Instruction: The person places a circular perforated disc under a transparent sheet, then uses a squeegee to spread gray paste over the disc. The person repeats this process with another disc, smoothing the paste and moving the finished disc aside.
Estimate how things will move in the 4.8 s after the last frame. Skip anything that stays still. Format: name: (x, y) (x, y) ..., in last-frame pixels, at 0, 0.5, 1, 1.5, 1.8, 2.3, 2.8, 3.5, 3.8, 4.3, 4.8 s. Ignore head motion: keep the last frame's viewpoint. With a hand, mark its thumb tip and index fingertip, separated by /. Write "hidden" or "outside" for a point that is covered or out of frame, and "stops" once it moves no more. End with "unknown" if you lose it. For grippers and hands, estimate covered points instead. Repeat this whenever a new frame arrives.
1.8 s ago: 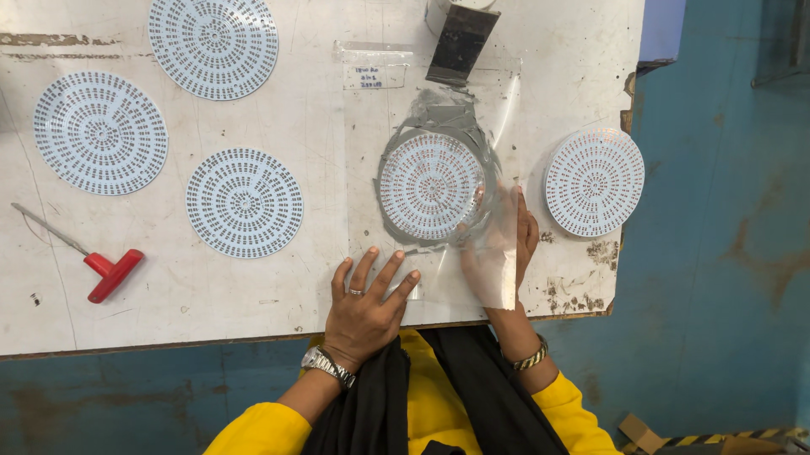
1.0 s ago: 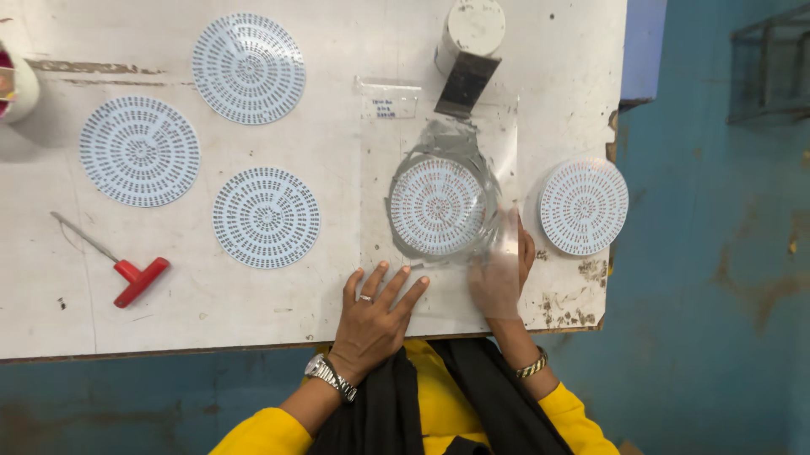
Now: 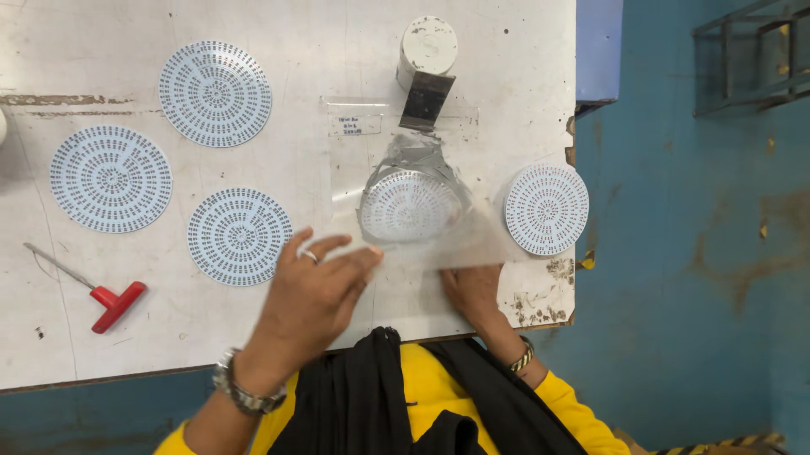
transparent plastic stencil sheet: (410, 192) (409, 192) (409, 218) (413, 224) stops
left hand: (368, 276)/(377, 255) (378, 277)/(387, 258) (376, 323)/(388, 303) (380, 335)/(389, 313) stops
right hand: (441, 247)/(463, 220) (449, 237)/(454, 228) (443, 265)/(464, 220) (431, 280)/(462, 230) (420, 269)/(465, 210) (426, 281)/(448, 225) (429, 283)/(444, 237) (424, 282)/(446, 226) (428, 285)/(441, 240) (431, 284)/(438, 248) (430, 259)/(469, 223)

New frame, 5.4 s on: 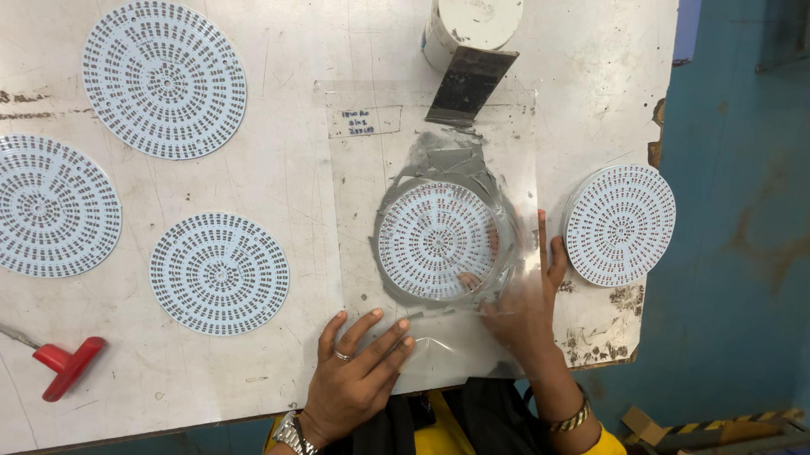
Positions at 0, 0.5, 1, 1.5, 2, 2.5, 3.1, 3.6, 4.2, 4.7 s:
right hand: (481, 286)/(506, 240) (477, 292)/(496, 254) (474, 299)/(489, 274) (470, 283)/(499, 242) (473, 287)/(510, 239) (486, 292)/(512, 237) (494, 295)/(515, 238) (491, 295)/(510, 243) (480, 288)/(503, 245) (478, 285)/(509, 235)

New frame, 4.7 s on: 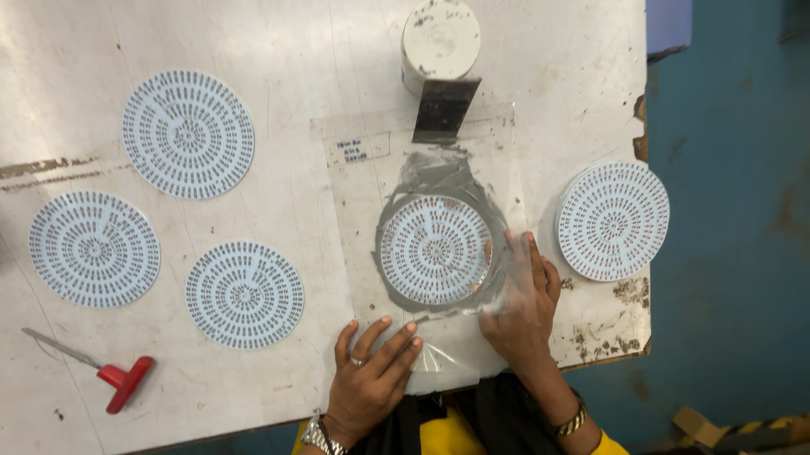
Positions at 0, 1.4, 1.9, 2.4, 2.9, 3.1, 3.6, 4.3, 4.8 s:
dark flat squeegee: (444, 111) (444, 111) (444, 111) (444, 111) (444, 111) (444, 111) (444, 111) (443, 137) (435, 227)
left hand: (410, 363)/(417, 340) (410, 366)/(417, 342) (410, 366)/(418, 341) (411, 364)/(418, 341) (412, 362)/(418, 338) (411, 362)/(420, 338) (416, 346)/(423, 325) (430, 333)/(434, 312) (431, 335)/(435, 314)
right hand: (487, 289)/(512, 239) (481, 287)/(510, 240) (482, 287)/(506, 241) (491, 297)/(508, 244) (509, 293)/(523, 253) (524, 305)/(530, 272) (560, 261)/(573, 227) (448, 126)/(436, 114) (449, 219)/(418, 198)

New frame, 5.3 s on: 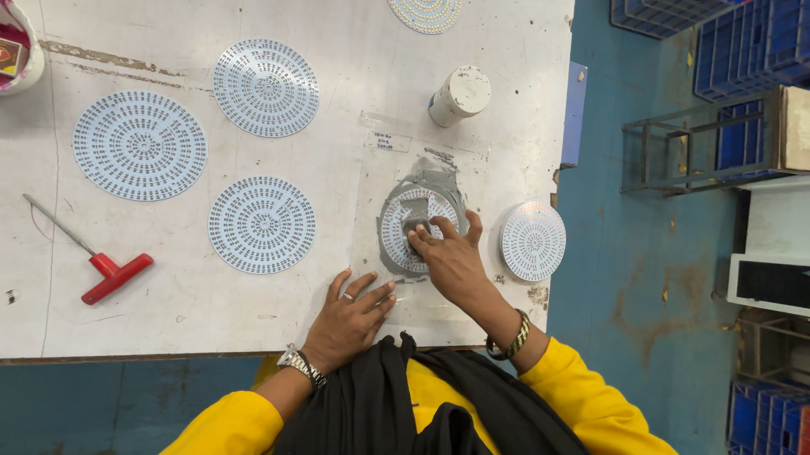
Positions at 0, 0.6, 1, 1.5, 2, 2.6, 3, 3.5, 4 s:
dark flat squeegee: (418, 230) (425, 260) (435, 231) (444, 211) (446, 241) (448, 246) (455, 217) (464, 206) (453, 232)
right hand: (433, 250)/(412, 230) (433, 266)/(426, 261) (435, 233)/(446, 219) (450, 211)/(457, 202) (456, 247)/(449, 237) (455, 249)/(455, 241) (454, 227)/(463, 200) (464, 202)/(462, 193) (451, 266)/(441, 247)

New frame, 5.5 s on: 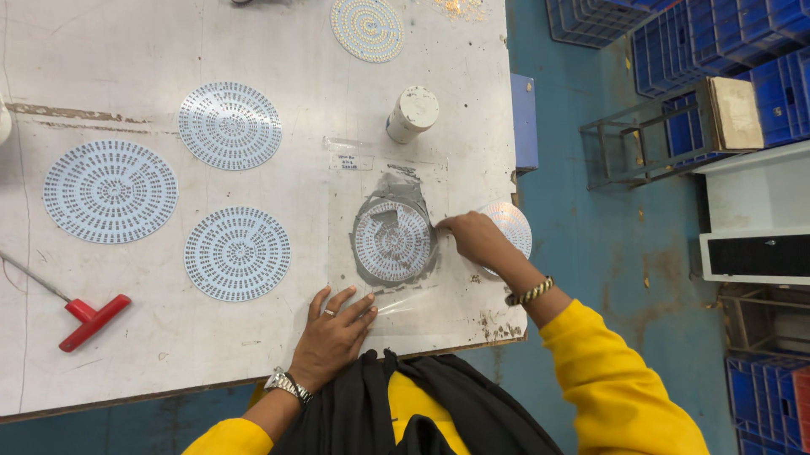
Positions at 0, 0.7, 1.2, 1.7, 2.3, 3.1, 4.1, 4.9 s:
dark flat squeegee: (438, 229) (425, 261) (419, 232) (346, 217) (371, 289) (433, 273) (422, 277) (417, 244)
left hand: (368, 328)/(375, 309) (369, 326)/(375, 307) (370, 324)/(375, 308) (368, 325)/(379, 305) (362, 332)/(371, 312) (360, 336)/(371, 318) (357, 326)/(364, 308) (355, 325)/(358, 310)
right hand: (461, 233)/(436, 227) (433, 276)/(415, 263) (428, 243)/(407, 236) (360, 217)/(341, 207) (392, 290)/(373, 289) (441, 266)/(413, 269) (436, 276)/(429, 278) (438, 247)/(422, 253)

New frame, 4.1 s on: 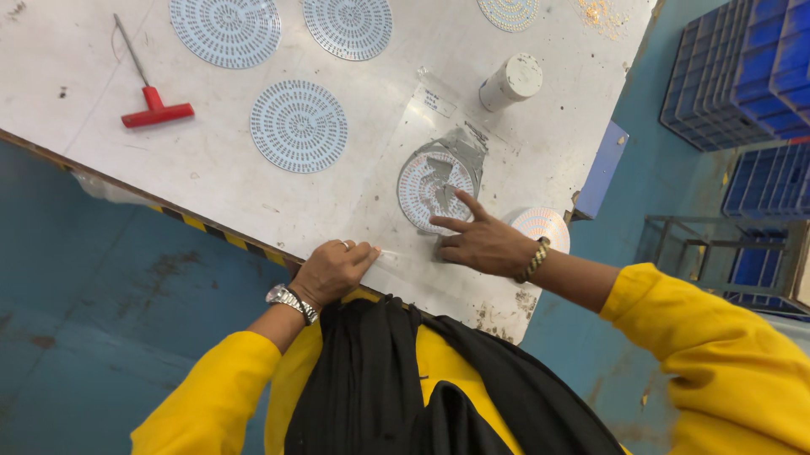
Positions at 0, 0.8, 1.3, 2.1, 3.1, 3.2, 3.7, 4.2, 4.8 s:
dark flat squeegee: (442, 249) (451, 221) (497, 137) (474, 190) (455, 165) (441, 175) (456, 173) (420, 181) (423, 230)
left hand: (362, 262)/(376, 249) (361, 259)/(371, 245) (377, 260)/(394, 248) (377, 265)/(397, 251) (384, 262)/(403, 249) (383, 263)/(403, 250) (386, 261)/(406, 248) (390, 263)/(407, 246) (383, 267)/(400, 250)
right hand: (456, 254)/(448, 254) (469, 233)/(451, 233) (502, 140)/(485, 122) (477, 194)/(470, 181) (459, 171)/(446, 158) (451, 181)/(440, 164) (459, 172)/(452, 165) (429, 191)/(414, 170) (432, 254)/(419, 235)

